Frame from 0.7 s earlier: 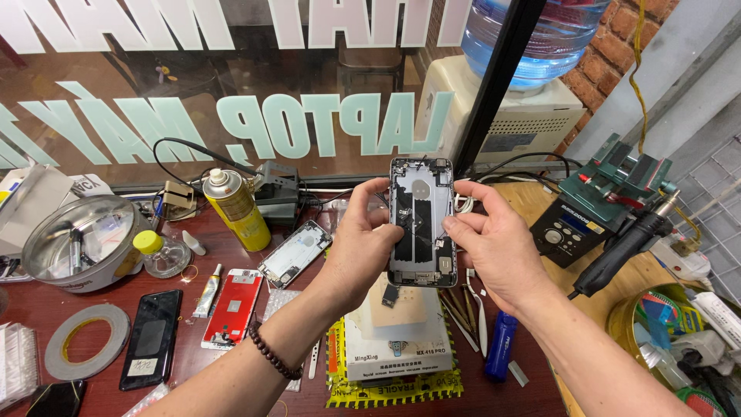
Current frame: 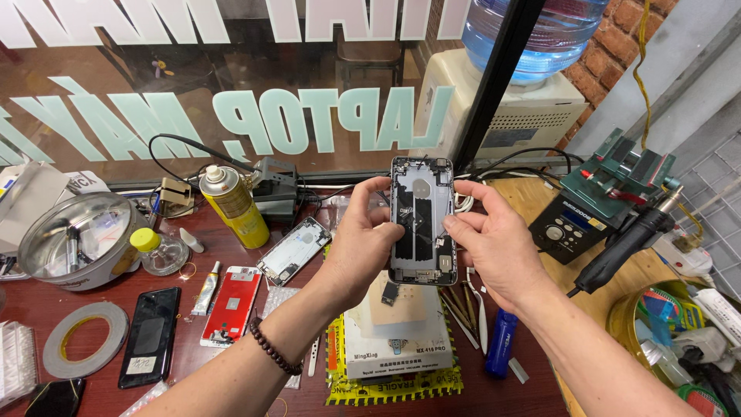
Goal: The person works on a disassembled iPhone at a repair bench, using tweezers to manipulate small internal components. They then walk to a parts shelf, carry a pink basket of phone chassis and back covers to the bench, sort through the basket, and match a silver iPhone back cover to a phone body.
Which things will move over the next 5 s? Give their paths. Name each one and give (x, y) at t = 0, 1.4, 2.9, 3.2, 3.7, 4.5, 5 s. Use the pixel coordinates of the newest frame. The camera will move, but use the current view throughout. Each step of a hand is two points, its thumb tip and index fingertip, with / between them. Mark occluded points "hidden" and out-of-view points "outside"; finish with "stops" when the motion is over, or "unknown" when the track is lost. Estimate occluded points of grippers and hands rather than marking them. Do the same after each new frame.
iPhone chassis with black adhesive strips: (423, 221) (423, 228) (424, 234) (443, 248) (499, 282) outside outside
left hand: (399, 232)/(391, 183) (402, 238)/(396, 197) (406, 242)/(398, 203) (422, 256)/(421, 216) (475, 284)/(476, 241) outside outside
right hand: (449, 220)/(452, 188) (447, 228)/(452, 198) (448, 233)/(453, 205) (466, 252)/(475, 222) (527, 291)/(539, 261) outside outside

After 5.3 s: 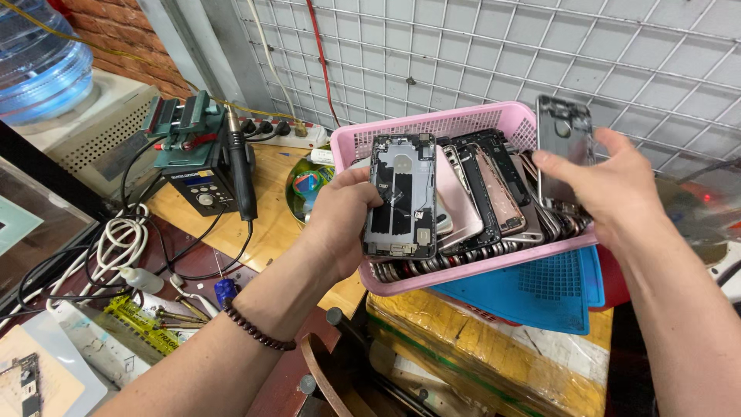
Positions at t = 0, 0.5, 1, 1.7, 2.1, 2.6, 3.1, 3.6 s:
iPhone chassis with black adhesive strips: (402, 196) (361, 187) (313, 185) (315, 189) (319, 194) (322, 198) (335, 199) (337, 199)
silver iPhone back housing: (564, 151) (417, 174) (358, 185) (360, 189) (365, 193) (368, 196) (380, 198) (419, 179)
left hand: (376, 200)/(385, 169) (354, 175)/(371, 167) (314, 166)/(328, 166) (320, 172)/(333, 173) (323, 175)/(335, 176) (327, 176)/(339, 179) (338, 178)/(349, 182) (328, 199)/(320, 165)
right hand: (536, 160)/(584, 131) (438, 164)/(423, 153) (375, 175)/(364, 166) (379, 177)/(365, 169) (388, 172)/(376, 174) (393, 173)/(380, 176) (398, 184)/(387, 182) (438, 168)/(433, 156)

